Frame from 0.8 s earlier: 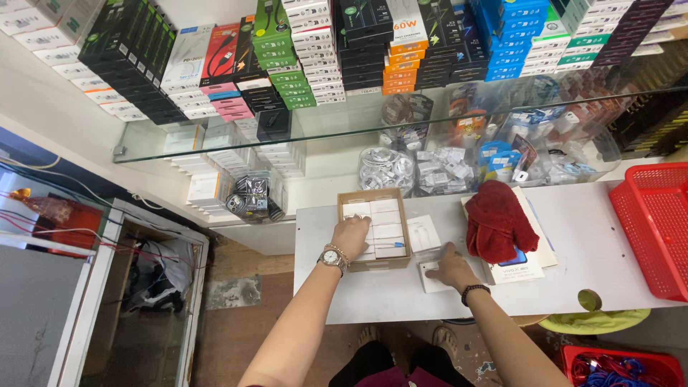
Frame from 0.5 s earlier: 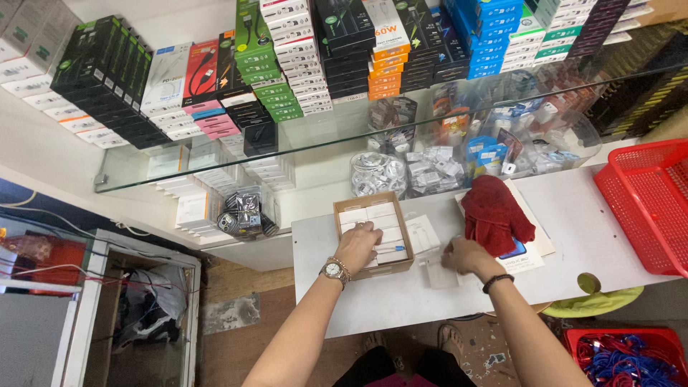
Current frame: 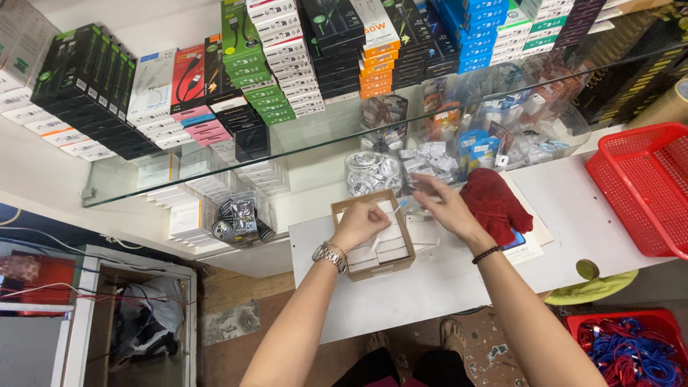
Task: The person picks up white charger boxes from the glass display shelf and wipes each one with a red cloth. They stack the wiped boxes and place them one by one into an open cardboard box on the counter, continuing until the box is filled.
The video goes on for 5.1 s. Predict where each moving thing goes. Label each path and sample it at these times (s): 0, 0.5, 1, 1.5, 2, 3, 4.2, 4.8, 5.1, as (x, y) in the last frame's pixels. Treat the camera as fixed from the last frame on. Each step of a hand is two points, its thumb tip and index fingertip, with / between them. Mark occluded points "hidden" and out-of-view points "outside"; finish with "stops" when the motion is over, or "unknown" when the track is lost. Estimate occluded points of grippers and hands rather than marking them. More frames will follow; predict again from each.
open cardboard box: (373, 234) (379, 236) (375, 234) (374, 235) (361, 241) (352, 240) stops
white pen with blue cap: (377, 240) hidden hidden hidden (436, 256) stops
small white charger box: hidden hidden hidden (378, 217) (402, 182) (423, 202) (432, 202) stops
small white charger box: hidden hidden hidden hidden hidden hidden (390, 191) (439, 196) (456, 194)
left hand: (388, 224)/(384, 222) (370, 203)/(363, 191) (342, 227)/(330, 202) (345, 231)/(329, 212) (327, 231)/(318, 201) (356, 237)/(360, 235) (364, 171)/(366, 171) (408, 211)/(403, 205) (419, 224)/(418, 226)
right hand: (417, 200)/(416, 183) (452, 237)/(454, 233) (390, 211)/(386, 206) (382, 210)/(379, 205) (418, 164)/(423, 159) (420, 184)/(415, 178) (403, 181)/(391, 166) (443, 190)/(433, 193) (458, 190)/(451, 190)

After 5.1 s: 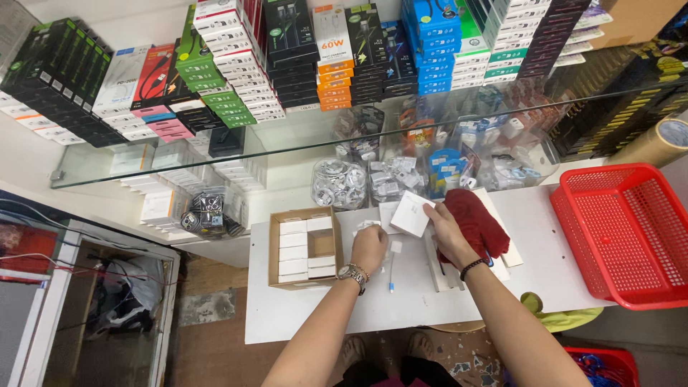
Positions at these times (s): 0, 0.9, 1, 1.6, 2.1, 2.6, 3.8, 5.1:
open cardboard box: (305, 248) (305, 248) (305, 248) (305, 248) (305, 248) (305, 248) (305, 248) (321, 240)
white pen with blue cap: (391, 273) (347, 245) (345, 253) (385, 241) hidden hidden hidden hidden
small white charger box: (389, 218) (396, 254) (395, 260) stops
small white charger box: (412, 214) (390, 214) stops
left hand: (385, 237)/(384, 239) (365, 262)/(361, 267) (360, 268)/(355, 273) (379, 240)/(375, 241) (317, 228)/(319, 210) (325, 219)/(327, 212) (330, 276)/(333, 255) (312, 224)/(304, 212)
right hand: (427, 207)/(423, 206) (391, 242)/(400, 220) (387, 236)/(390, 222) (397, 234)/(400, 224) (402, 228)/(407, 217) (354, 210)/(354, 201) (396, 234)/(417, 209) (377, 243)/(400, 224)

